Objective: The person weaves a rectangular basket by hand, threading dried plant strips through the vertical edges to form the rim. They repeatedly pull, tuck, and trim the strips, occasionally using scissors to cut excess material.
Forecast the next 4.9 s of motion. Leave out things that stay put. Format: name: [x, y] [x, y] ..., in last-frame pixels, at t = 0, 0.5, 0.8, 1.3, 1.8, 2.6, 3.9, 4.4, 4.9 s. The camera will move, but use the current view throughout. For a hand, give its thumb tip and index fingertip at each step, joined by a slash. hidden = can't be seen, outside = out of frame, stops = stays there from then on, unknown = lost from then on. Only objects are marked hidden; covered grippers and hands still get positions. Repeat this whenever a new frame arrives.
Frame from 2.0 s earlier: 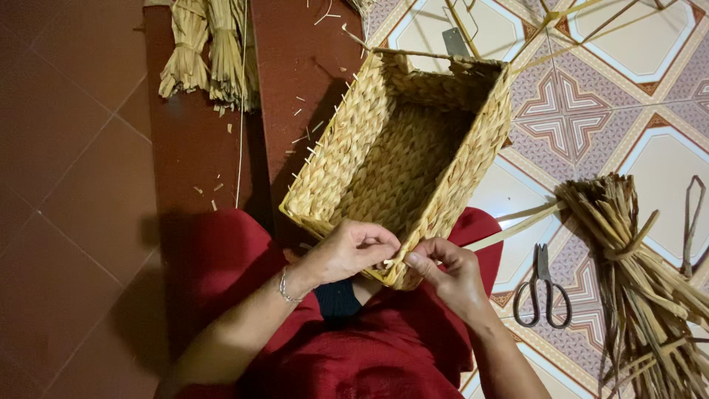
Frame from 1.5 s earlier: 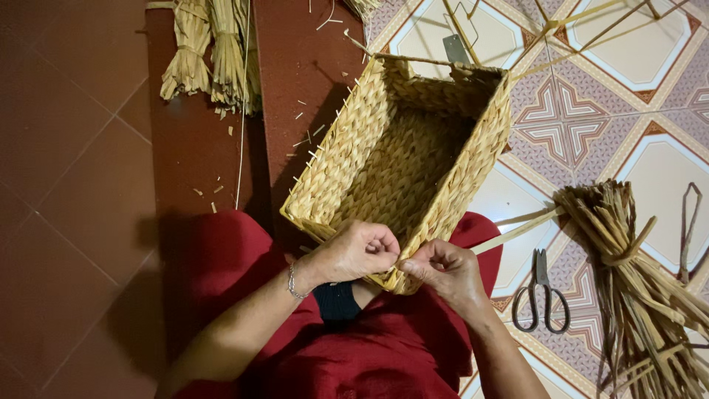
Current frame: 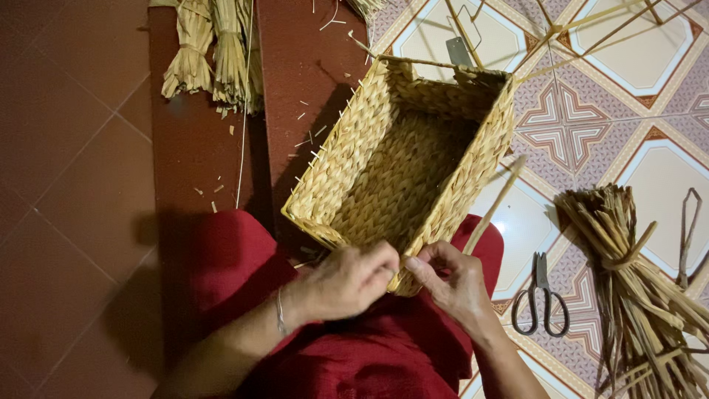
long dried plant strip: [475, 237] [470, 241] [489, 277] [495, 348] [334, 344] [285, 221] [251, 188] [380, 210] [352, 274]
left hand: [384, 271]/[384, 275] [400, 271]/[394, 260] [396, 268]/[390, 267] [401, 268]/[392, 255] [391, 260]/[392, 260] [305, 204]/[314, 198] [188, 152]/[220, 160] [378, 263]/[377, 246] [383, 259]/[381, 247]
right hand: [411, 262]/[417, 264] [412, 274]/[420, 267] [445, 287]/[452, 281] [480, 341]/[498, 353] [414, 291]/[416, 284] [403, 263]/[408, 267] [406, 265]/[415, 263] stops

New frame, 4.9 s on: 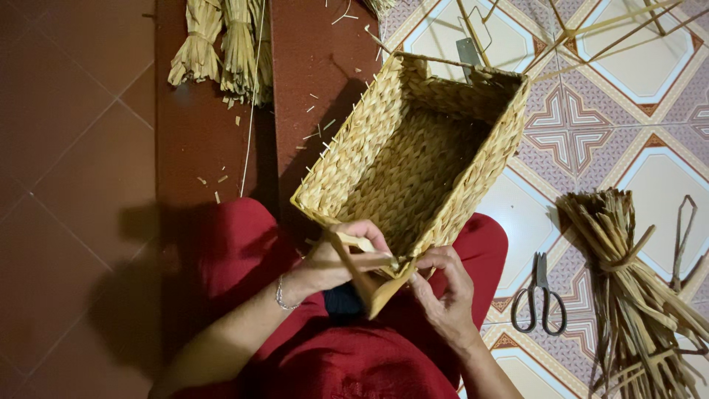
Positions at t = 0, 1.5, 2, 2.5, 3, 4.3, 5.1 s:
long dried plant strip: [357, 277] [438, 144] [413, 154] [362, 196] [479, 328] [456, 318] [431, 359]
left hand: [389, 263]/[387, 251] [403, 264]/[397, 257] [398, 264]/[401, 257] [403, 272]/[404, 264] [404, 279]/[403, 262] [404, 276]/[396, 277] [405, 283]/[396, 263]
right hand: [411, 273]/[420, 266] [417, 273]/[421, 265] [415, 274]/[420, 268] [463, 313]/[461, 310] [537, 368]/[554, 371] [427, 301]/[440, 307] [438, 345]/[426, 341]

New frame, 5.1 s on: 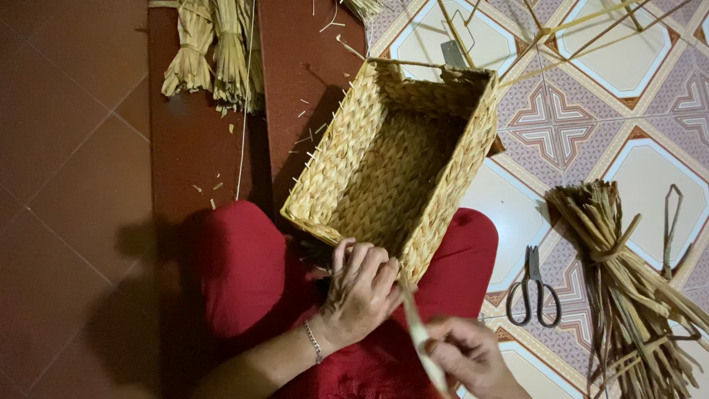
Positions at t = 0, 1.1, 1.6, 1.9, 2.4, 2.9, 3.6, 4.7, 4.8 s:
long dried plant strip: [430, 360] [277, 183] [268, 196] [263, 195] [333, 260] [325, 276] [398, 229] [404, 206] [396, 225]
left hand: [401, 285]/[391, 267] [229, 152]/[231, 149] [215, 138]/[192, 116] [192, 155]/[181, 143] [368, 248]/[366, 244] [382, 241]/[387, 237] [390, 272]/[390, 263] [388, 270]/[395, 255] [392, 268]/[397, 254]
right hand: [436, 346]/[424, 343] [404, 275]/[402, 245] [407, 273]/[418, 233] [409, 273]/[422, 259] [406, 279]/[415, 275] [405, 281]/[415, 277] [407, 279]/[414, 276] stops

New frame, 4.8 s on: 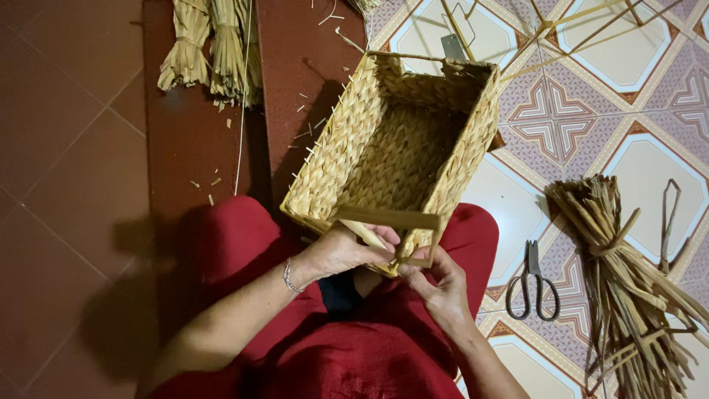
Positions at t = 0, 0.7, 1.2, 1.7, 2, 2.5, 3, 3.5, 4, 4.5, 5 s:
long dried plant strip: [395, 218] [406, 205] [412, 185] [406, 224] [433, 179] [395, 204] [404, 215] [396, 211] [387, 243] [469, 317] [466, 309]
left hand: [391, 261]/[396, 247] [391, 262]/[391, 250] [391, 262]/[394, 253] [392, 267]/[390, 259] [395, 261]/[389, 254] [391, 264]/[392, 247] [395, 263]/[390, 253] [396, 265]/[396, 252] [396, 268]/[403, 250] [389, 270]/[393, 264] [415, 267]/[392, 260]
right hand: [405, 269]/[411, 267] [404, 270]/[410, 264] [406, 270]/[409, 265] [409, 273]/[409, 268] [410, 271]/[411, 264] [406, 273]/[411, 268] [411, 271]/[410, 267] [427, 278]/[430, 281] [475, 314]/[475, 316] [525, 364]/[543, 374] [455, 304]/[453, 285]

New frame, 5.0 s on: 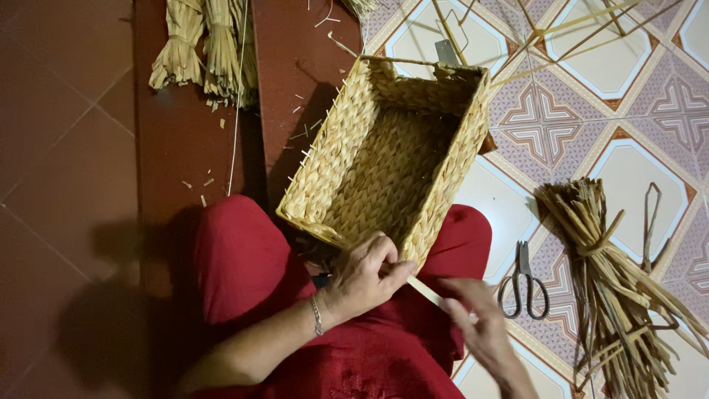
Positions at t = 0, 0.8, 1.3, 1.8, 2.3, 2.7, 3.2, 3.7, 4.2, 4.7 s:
rectangular woven basket: [388, 165] [391, 163] [386, 162] [387, 164] [394, 159] [414, 175] [381, 205] [369, 211] [371, 215] [371, 219]
long dried plant strip: [460, 310] [451, 319] [445, 327] [332, 266] [395, 228] [277, 209] [318, 284] [362, 270] [341, 189] [343, 141]
left hand: [411, 270]/[389, 263] [398, 271]/[390, 267] [407, 297]/[390, 262] [339, 235]/[336, 230] [345, 220]/[357, 218] [388, 219]/[409, 224] [407, 274]/[434, 256] [397, 256]/[425, 245] [340, 195]/[369, 192] [303, 105]/[271, 57]
right hand: [449, 306]/[447, 287] [417, 300]/[430, 306] [443, 310]/[445, 322] [374, 283]/[419, 231] [429, 263]/[456, 223] [473, 258]/[490, 220] [481, 249]/[486, 226] [478, 240]/[477, 218] [491, 245]/[492, 220] [493, 241]/[496, 219]

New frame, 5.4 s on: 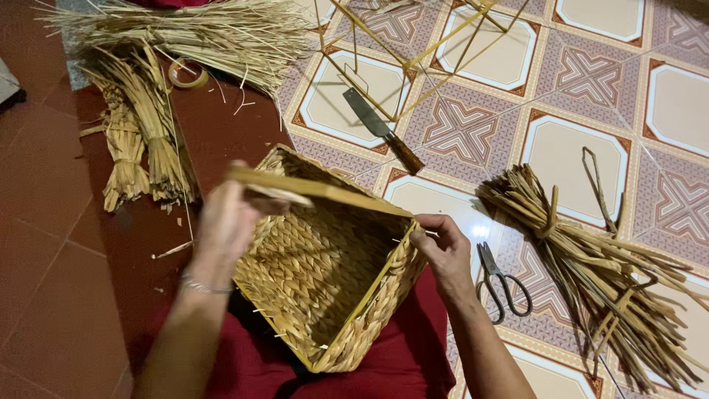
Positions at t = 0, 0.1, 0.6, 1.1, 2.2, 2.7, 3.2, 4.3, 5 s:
rectangular woven basket: [321, 257] [314, 259] [312, 257] [310, 259] [307, 261] stops
long dried plant strip: [288, 184] [335, 173] [392, 141] [395, 142] [418, 145] [447, 272] [473, 294] [456, 290] [321, 185]
left hand: [240, 173]/[265, 180] [313, 183]/[325, 191] [393, 217]/[387, 206] [402, 232]/[395, 225] [396, 224]/[398, 223] [406, 242]/[405, 230] [413, 253]/[406, 244] [417, 252]/[420, 235] [300, 167]/[320, 179]
right hand: [414, 234]/[417, 222] [414, 235]/[416, 224] [414, 236]/[417, 224] [412, 238]/[424, 226] [430, 252]/[430, 254] [518, 324]/[525, 328] [525, 344]/[540, 348] [463, 278]/[446, 278] [414, 253]/[406, 233]

